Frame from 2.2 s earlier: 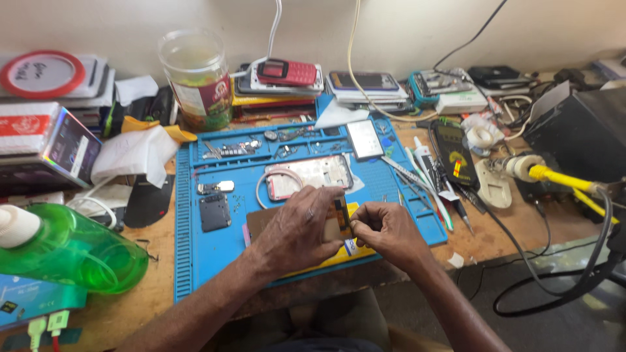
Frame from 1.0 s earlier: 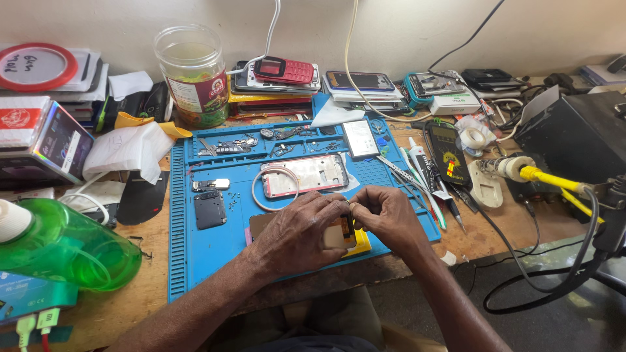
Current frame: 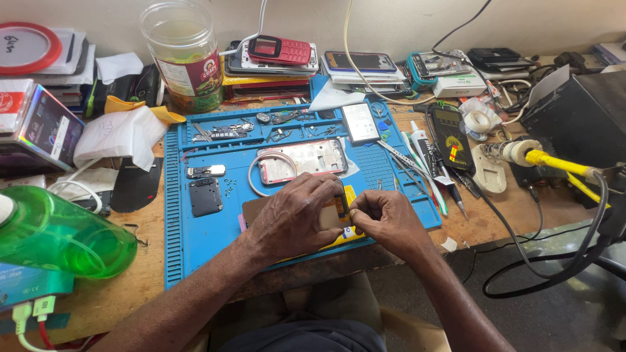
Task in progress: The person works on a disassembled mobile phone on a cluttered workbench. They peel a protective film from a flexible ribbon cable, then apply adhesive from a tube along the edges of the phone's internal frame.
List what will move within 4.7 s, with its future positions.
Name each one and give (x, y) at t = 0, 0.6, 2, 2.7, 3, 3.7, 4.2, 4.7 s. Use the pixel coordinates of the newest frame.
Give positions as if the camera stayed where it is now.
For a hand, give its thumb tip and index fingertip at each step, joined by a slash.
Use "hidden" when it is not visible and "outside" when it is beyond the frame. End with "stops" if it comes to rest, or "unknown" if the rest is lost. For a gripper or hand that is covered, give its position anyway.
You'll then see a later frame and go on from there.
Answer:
phone display panel with orange ribbon cable: (296, 215) (297, 217) (303, 217) (302, 216) (304, 219) (311, 224) (332, 208) (323, 220)
left hand: (340, 233)/(339, 195) (339, 235)/(340, 197) (344, 237)/(348, 193) (344, 236)/(346, 199) (346, 235)/(346, 196) (360, 190)/(350, 183) (281, 191)/(287, 185) (283, 198)/(292, 194)
right hand: (355, 214)/(353, 218) (350, 200)/(349, 205) (364, 206)/(357, 213) (358, 212)/(359, 217) (364, 221)/(360, 217) (355, 206)/(349, 200) (382, 197)/(374, 196) (355, 250)/(356, 181)

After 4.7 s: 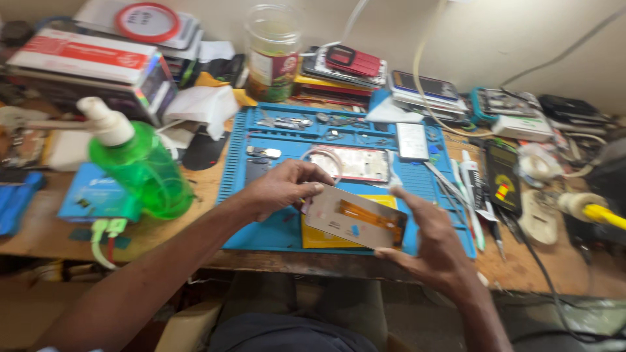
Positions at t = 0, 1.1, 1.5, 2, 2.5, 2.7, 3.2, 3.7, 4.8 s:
phone display panel with orange ribbon cable: (356, 219) (343, 191) (342, 187) (348, 209) (342, 215) (349, 214) (426, 147) (415, 135) (420, 130)
thin tape roll: (321, 166) (321, 166) (321, 166) (321, 166) (321, 166) (321, 166) (321, 166) (317, 161) (249, 170)
left hand: (324, 189)/(333, 187) (318, 196)/(336, 193) (326, 195)/(335, 183) (300, 147)/(313, 146) (324, 156)/(327, 155) (319, 103)/(326, 113) (316, 127)/(319, 119) (321, 191)/(324, 142) (263, 192)/(248, 144)
right hand: (380, 256)/(398, 189) (355, 243)/(363, 216) (392, 226)/(407, 197) (365, 252)/(369, 222) (361, 257)/(363, 228) (366, 259)/(370, 230) (447, 175)/(445, 158) (447, 144)/(442, 136) (366, 181)/(360, 132)

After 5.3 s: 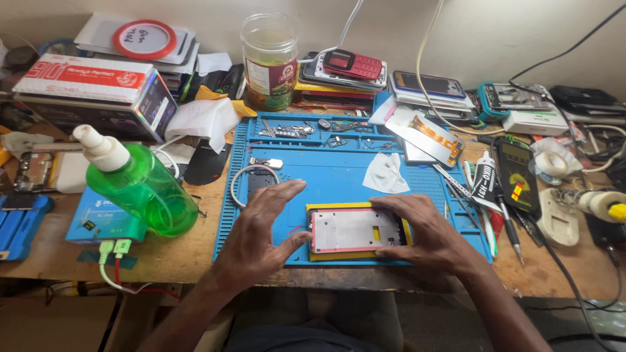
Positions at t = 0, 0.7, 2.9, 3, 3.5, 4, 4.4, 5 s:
black and white adhesive tube: (485, 182) (485, 182) (485, 182) (490, 175) (384, 316) (359, 309) (372, 321) (440, 286)
small white tube cap: (486, 154) (486, 154) (486, 154) (502, 152) (329, 304) (315, 314) (326, 311) (279, 237)
left hand: (311, 238)/(303, 183) (251, 157)/(225, 111) (256, 214)/(237, 189) (267, 227)/(250, 201) (339, 336)/(345, 280) (341, 330)/(347, 300) (327, 328)/(332, 309) (287, 252)/(285, 245)
right hand: (380, 257)/(374, 200) (411, 257)/(424, 231) (478, 197)/(504, 186) (470, 190)/(504, 173) (412, 330)/(411, 302) (385, 323)/(393, 285) (384, 335)/(380, 317) (454, 302)/(448, 285)

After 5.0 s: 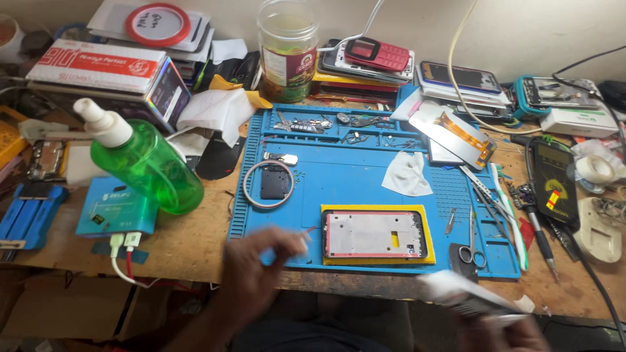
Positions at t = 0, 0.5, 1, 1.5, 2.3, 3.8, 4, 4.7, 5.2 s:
red-edged phone frame: (375, 235) (375, 235) (373, 214) (359, 201) (362, 203) (364, 204) (357, 207) (347, 226) (349, 228)
black and white adhesive tube: (469, 296) (459, 249) (440, 247) (430, 245) (381, 197) (411, 205) (435, 207) (406, 196) (403, 199)
small white tube cap: (304, 238) (298, 221) (294, 207) (290, 195) stops
left hand: (311, 254)/(310, 246) (322, 259)/(320, 184) (333, 219)/(341, 164) (287, 147)/(350, 144) (294, 133)/(370, 144) (346, 174)/(349, 140) (344, 171)/(353, 153) (355, 176)/(360, 181) (356, 175)/(360, 185)
right hand: (483, 314)/(476, 295) (469, 260)/(470, 246) (451, 261)/(448, 246) (438, 255)/(436, 241) (382, 207)/(387, 188) (422, 217)/(428, 197) (440, 223)/(449, 203) (401, 204)/(414, 186) (394, 209)/(406, 189)

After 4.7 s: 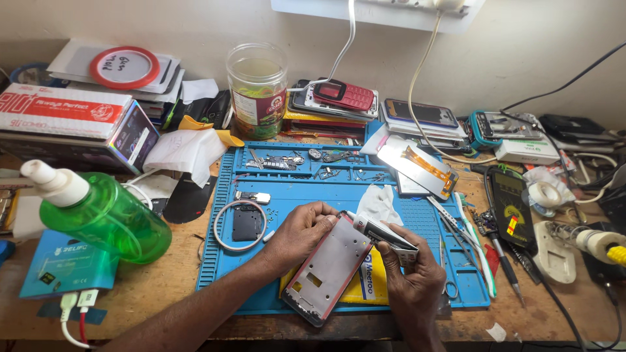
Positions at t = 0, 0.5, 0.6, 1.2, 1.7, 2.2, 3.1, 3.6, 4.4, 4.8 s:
right hand: (380, 246)/(391, 226) (373, 250)/(384, 230) (372, 250)/(384, 231) (374, 251)/(384, 232) (374, 252)/(383, 233) (372, 253)/(381, 234) (371, 255)/(379, 237) (372, 255)/(380, 236) (373, 252)/(381, 235) (375, 249)/(382, 232)

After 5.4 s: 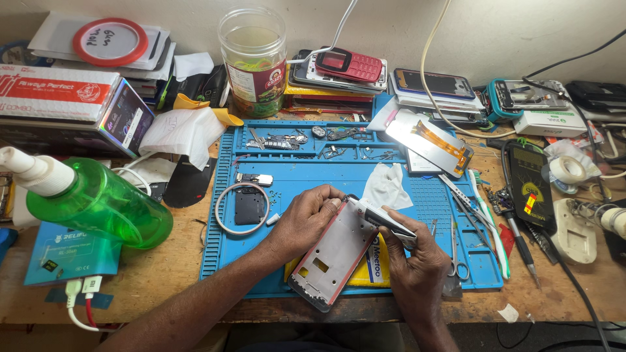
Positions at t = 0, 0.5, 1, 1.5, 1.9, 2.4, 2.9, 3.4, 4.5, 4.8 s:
red-edged phone frame: (335, 253) (335, 253) (336, 252) (336, 251) (334, 253) (331, 235) (334, 224) (335, 221) (334, 214) (335, 215)
black and white adhesive tube: (388, 221) (389, 222) (415, 227) (403, 231) (404, 231) (417, 229) (382, 229) (364, 215) (347, 219) (346, 220)
left hand: (338, 199)/(345, 207) (339, 201)/(345, 208) (337, 198)/(348, 207) (339, 197)/(348, 204) (340, 194)/(344, 210) (316, 181)/(325, 176) (275, 166)/(307, 171) (272, 173)/(321, 167) (279, 173)/(318, 170) (280, 173)/(318, 171)
right hand: (382, 233)/(391, 216) (383, 233)/(392, 216) (419, 233)/(420, 221) (411, 238)/(410, 224) (410, 239)/(410, 224) (423, 239)/(423, 224) (389, 235)/(386, 221) (364, 227)/(369, 209) (347, 231)/(355, 212) (347, 233)/(355, 214)

